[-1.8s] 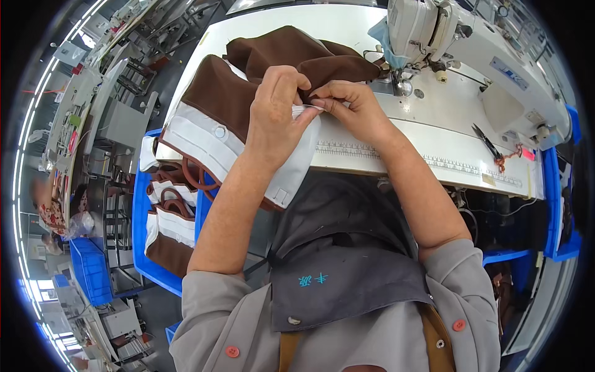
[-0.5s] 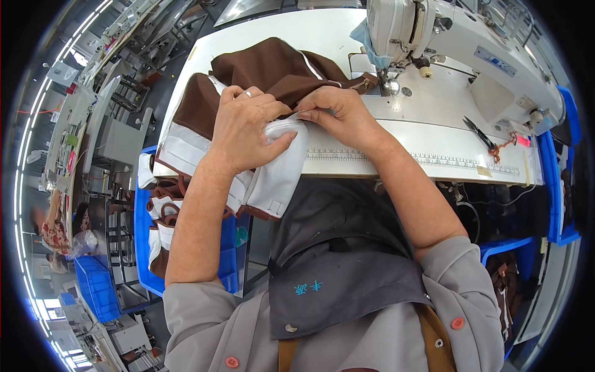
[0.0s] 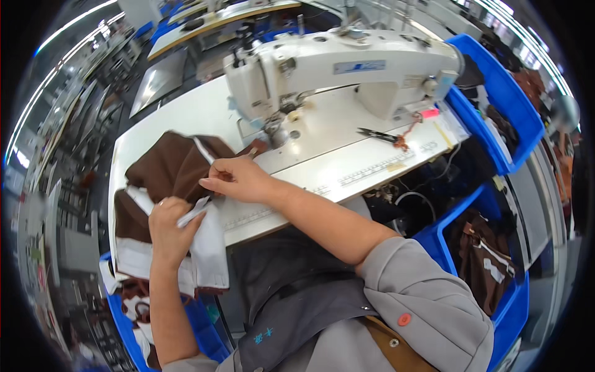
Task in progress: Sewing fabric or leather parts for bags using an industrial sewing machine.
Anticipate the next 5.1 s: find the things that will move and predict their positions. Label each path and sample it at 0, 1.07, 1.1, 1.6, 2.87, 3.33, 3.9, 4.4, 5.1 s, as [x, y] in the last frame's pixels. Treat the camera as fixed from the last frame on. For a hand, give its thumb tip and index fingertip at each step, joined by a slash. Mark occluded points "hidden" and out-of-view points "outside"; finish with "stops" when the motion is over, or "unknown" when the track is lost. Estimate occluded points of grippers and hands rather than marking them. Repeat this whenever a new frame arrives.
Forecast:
brown and white bag with zippered lining pulled out: [172, 205] [169, 223] [169, 223] [173, 219] [203, 204] [202, 195] [195, 194] [196, 159] [201, 155]
left hand: [201, 216]/[190, 211] [213, 210]/[202, 205] [214, 209]/[205, 203] [221, 205]/[206, 199] [264, 183]/[264, 166] [265, 179]/[265, 167] [262, 175]/[261, 173] [266, 160]/[266, 158] [264, 153]/[264, 151]
right hand: [205, 186]/[215, 186] [229, 203]/[211, 178] [227, 204]/[209, 181] [220, 196]/[221, 191] [279, 208]/[275, 207] [280, 169]/[276, 162] [283, 166]/[281, 163] [292, 155]/[290, 153] [290, 154]/[287, 150]

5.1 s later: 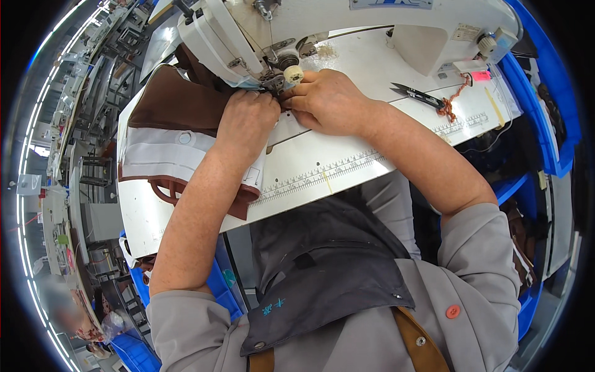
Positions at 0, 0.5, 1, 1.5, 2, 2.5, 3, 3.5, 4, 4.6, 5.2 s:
left hand: [268, 113]/[268, 109] [267, 114]/[270, 109] [263, 115]/[271, 105] [263, 110]/[271, 104] [256, 108]/[268, 99] [258, 108]/[269, 100] [263, 104]/[264, 106] [262, 105]/[263, 107] [261, 105]/[262, 107] [263, 107]/[263, 108] [261, 117]/[271, 109]
right hand: [301, 113]/[297, 107] [301, 111]/[292, 105] [294, 90]/[294, 89] [298, 111]/[291, 102] [297, 107]/[290, 97] [292, 74]/[298, 71] [294, 65]/[299, 65] [296, 55]/[297, 68] [295, 54]/[298, 73] [291, 51]/[295, 71] [296, 112]/[294, 105]

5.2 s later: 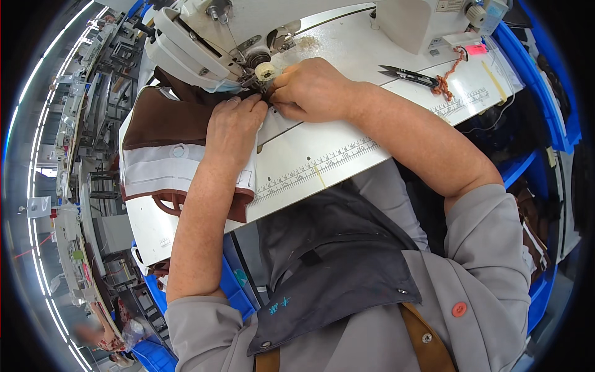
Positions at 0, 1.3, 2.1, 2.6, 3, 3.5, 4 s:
brown and white bag with zippered lining pulled out: [182, 139] [188, 154] [190, 148] [191, 147] [191, 148] [190, 152] [188, 154]
left hand: [250, 116]/[260, 107] [257, 124]/[265, 101] [260, 115]/[261, 96] [263, 117]/[263, 100] [264, 117]/[265, 100] [265, 123]/[268, 104] [263, 123]/[263, 103]

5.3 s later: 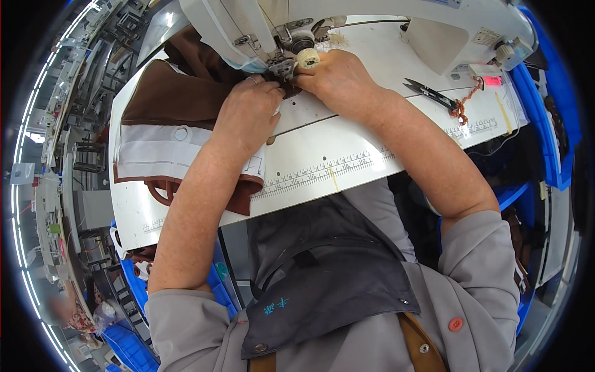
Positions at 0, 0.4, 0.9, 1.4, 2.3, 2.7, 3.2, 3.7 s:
brown and white bag with zippered lining pulled out: [188, 123] [189, 121] [189, 122] [188, 119] [188, 115] [193, 112] [145, 180] [116, 222]
left hand: [270, 111]/[280, 91] [274, 110]/[279, 91] [273, 106]/[280, 89] [269, 100]/[273, 83] [269, 96]/[273, 81] [280, 96]/[281, 84] [136, 129]/[128, 110] [65, 237]/[60, 224]
right hand: [310, 88]/[311, 88] [305, 97]/[298, 91] [307, 97]/[301, 90] [308, 92]/[300, 83] [310, 40]/[311, 56] [326, 46]/[327, 60] [323, 44]/[326, 61] [317, 62]/[327, 71]

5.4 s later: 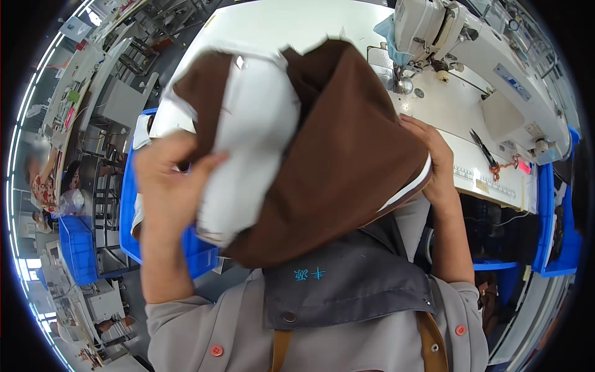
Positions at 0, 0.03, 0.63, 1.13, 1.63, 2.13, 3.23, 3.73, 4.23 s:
brown and white bag with zippered lining pulled out: [297, 153] [297, 144] [282, 105] [283, 109] [279, 103] [276, 100] [239, 76] [140, 268] [207, 362]
left hand: [221, 157]/[203, 159] [202, 146]/[185, 146] [227, 61]/[227, 49] [234, 129]/[225, 121] [241, 78]/[234, 71] [289, 104]/[265, 76] [141, 73]/[131, 90] [105, 327]/[109, 330] [147, 338]/[146, 338]
right hand: [408, 150]/[405, 123] [401, 149]/[398, 121] [367, 172]/[358, 159] [345, 191]/[331, 178] [392, 155]/[391, 135] [416, 135]/[413, 132] [418, 130]/[416, 131] [421, 106]/[418, 102] [422, 105]/[423, 98]

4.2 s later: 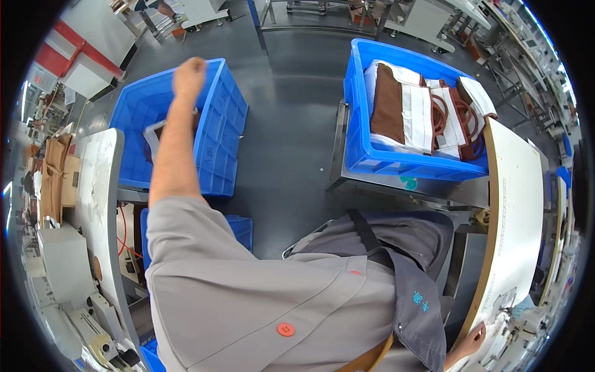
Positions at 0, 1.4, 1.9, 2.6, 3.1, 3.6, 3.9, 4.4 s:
white and brown inside-out bag with handles: [404, 113] [378, 108] [480, 99] [513, 191] [533, 217] [530, 214] [532, 214] [520, 202]
left hand: [206, 63]/[204, 62] [373, 74]/[370, 61] [505, 51]/[504, 40] [533, 140]/[526, 132] [489, 267]/[506, 252] [506, 251]/[510, 241] [512, 241]/[514, 236] [515, 188]/[514, 154]
right hand: [482, 326]/[483, 325] [470, 331]/[474, 327] [470, 330]/[474, 327] [468, 328]/[473, 328] [469, 327]/[475, 327] [469, 327]/[475, 326] [471, 326]/[477, 325] [504, 271]/[517, 269]

